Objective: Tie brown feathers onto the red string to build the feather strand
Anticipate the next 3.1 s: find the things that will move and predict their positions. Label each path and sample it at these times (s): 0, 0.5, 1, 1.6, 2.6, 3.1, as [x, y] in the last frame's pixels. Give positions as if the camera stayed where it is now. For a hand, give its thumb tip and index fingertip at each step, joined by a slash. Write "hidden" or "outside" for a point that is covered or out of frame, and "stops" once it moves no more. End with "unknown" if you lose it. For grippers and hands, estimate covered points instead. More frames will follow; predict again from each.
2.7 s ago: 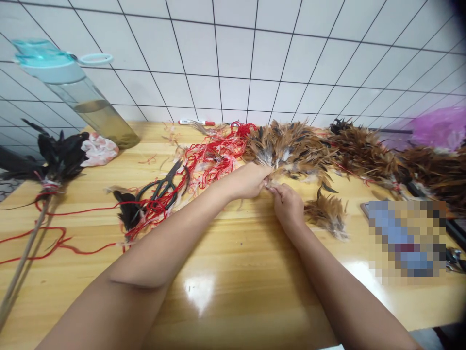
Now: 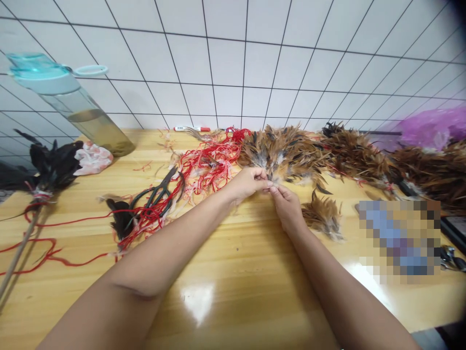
small bunch of brown feathers: [280, 176] [299, 175] [286, 177] [271, 180] [292, 174] [286, 173]
left hand: [274, 184]/[267, 184] [270, 185]/[266, 181] [259, 187]/[258, 186] [256, 181]/[255, 181] [261, 205]/[256, 202] [267, 175]/[265, 177]
right hand: [270, 186]/[265, 192] [292, 176]/[286, 184] unknown

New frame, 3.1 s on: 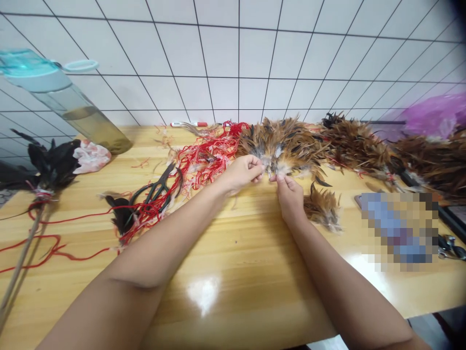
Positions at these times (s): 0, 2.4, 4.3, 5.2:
left hand: [264, 169]/[262, 171] [267, 172]/[266, 169] [264, 167]/[261, 170] [241, 165]/[243, 167]

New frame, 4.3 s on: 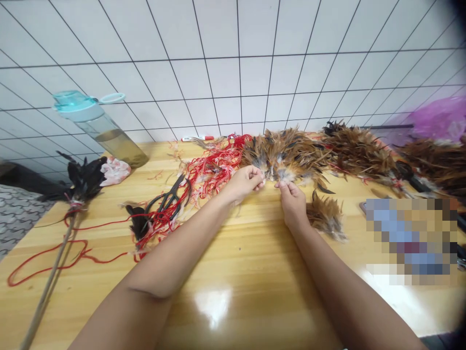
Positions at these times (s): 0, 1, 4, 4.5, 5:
left hand: [265, 176]/[262, 180] [243, 176]/[245, 177] [253, 167]/[259, 166] [263, 166]/[267, 167] [269, 179]/[272, 182]

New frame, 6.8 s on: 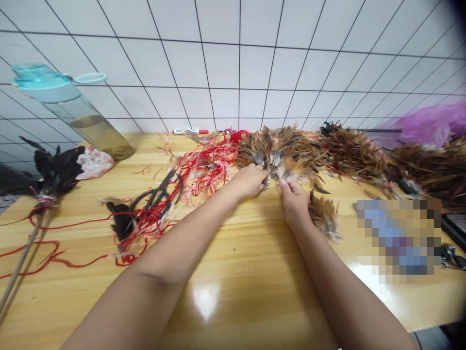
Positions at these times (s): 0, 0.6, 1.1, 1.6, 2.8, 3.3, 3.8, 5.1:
small bunch of brown feathers: [291, 172] [289, 173] [283, 175] [290, 173] [279, 175] [282, 173] [283, 172] [271, 175]
left hand: [263, 186]/[264, 183] [270, 180]/[271, 182] [273, 181]/[273, 185] [278, 179]/[275, 182] [276, 186]/[273, 186] [258, 156]/[259, 157] [259, 175]/[258, 177] [254, 179]/[257, 176]
right hand: [281, 179]/[278, 185] [281, 181]/[277, 187] [270, 185]/[268, 190] [280, 179]/[279, 189] [268, 188]/[265, 190] unknown

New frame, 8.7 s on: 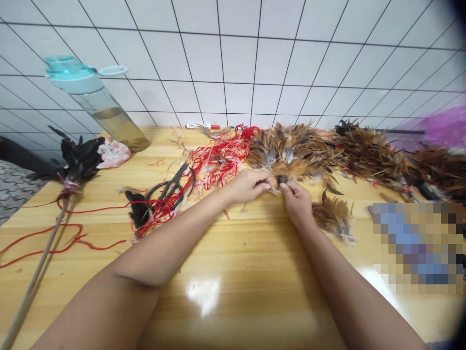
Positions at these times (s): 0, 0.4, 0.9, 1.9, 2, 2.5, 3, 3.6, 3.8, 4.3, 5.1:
small bunch of brown feathers: [285, 174] [276, 178] [277, 178] [283, 173] [278, 176] [281, 178] [286, 173] [278, 178] [275, 178] [267, 171] [274, 177]
left hand: [269, 186]/[272, 187] [268, 185]/[271, 186] [269, 186]/[271, 190] [264, 177]/[265, 175] [271, 182]/[270, 183] [272, 183]/[275, 186] [275, 184]/[276, 188] [284, 190]/[280, 193] [283, 188]/[275, 197] [274, 181]/[269, 188] [282, 190]/[279, 194]
right hand: [282, 185]/[278, 190] [274, 190]/[271, 196] [272, 191]/[270, 198] [278, 185]/[277, 192] [274, 188]/[273, 195] [271, 192]/[271, 196] [283, 183]/[283, 191] [283, 191]/[277, 195] [280, 191]/[278, 196] [272, 187]/[267, 191] [273, 194]/[274, 201]

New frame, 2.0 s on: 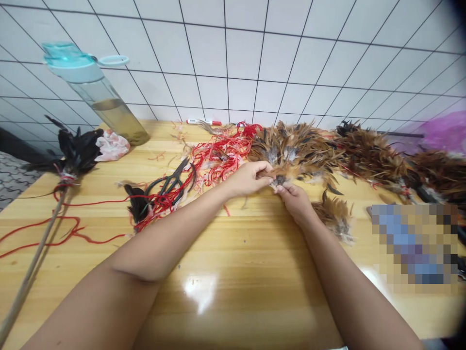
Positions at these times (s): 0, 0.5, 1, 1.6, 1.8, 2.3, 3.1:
small bunch of brown feathers: [280, 174] [283, 176] [288, 171] [279, 176] [277, 176] [270, 169] [277, 175]
left hand: [273, 180]/[272, 181] [274, 181]/[277, 184] [277, 182]/[277, 186] [286, 188]/[281, 191] [285, 186]/[276, 195] [276, 179]/[270, 186] [284, 189]/[280, 192]
right hand: [275, 186]/[274, 193] [272, 190]/[272, 195] [284, 181]/[284, 190] [284, 189]/[277, 193] [282, 189]/[279, 195] [274, 185]/[269, 189] [275, 192]/[275, 199]

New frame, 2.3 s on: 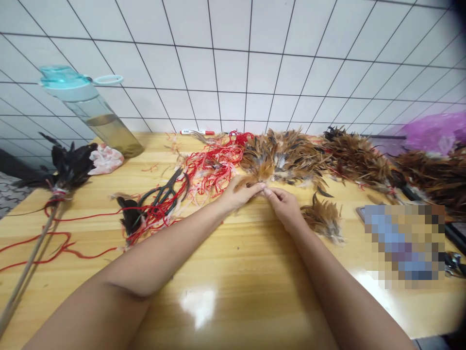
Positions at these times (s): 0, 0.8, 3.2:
small bunch of brown feathers: [260, 175] [266, 181] [281, 179]
left hand: [267, 184]/[262, 192] [273, 194]/[271, 197] [278, 187]/[271, 185]
right hand: [265, 190]/[260, 195] [265, 197]/[266, 204] [277, 188]/[275, 196]

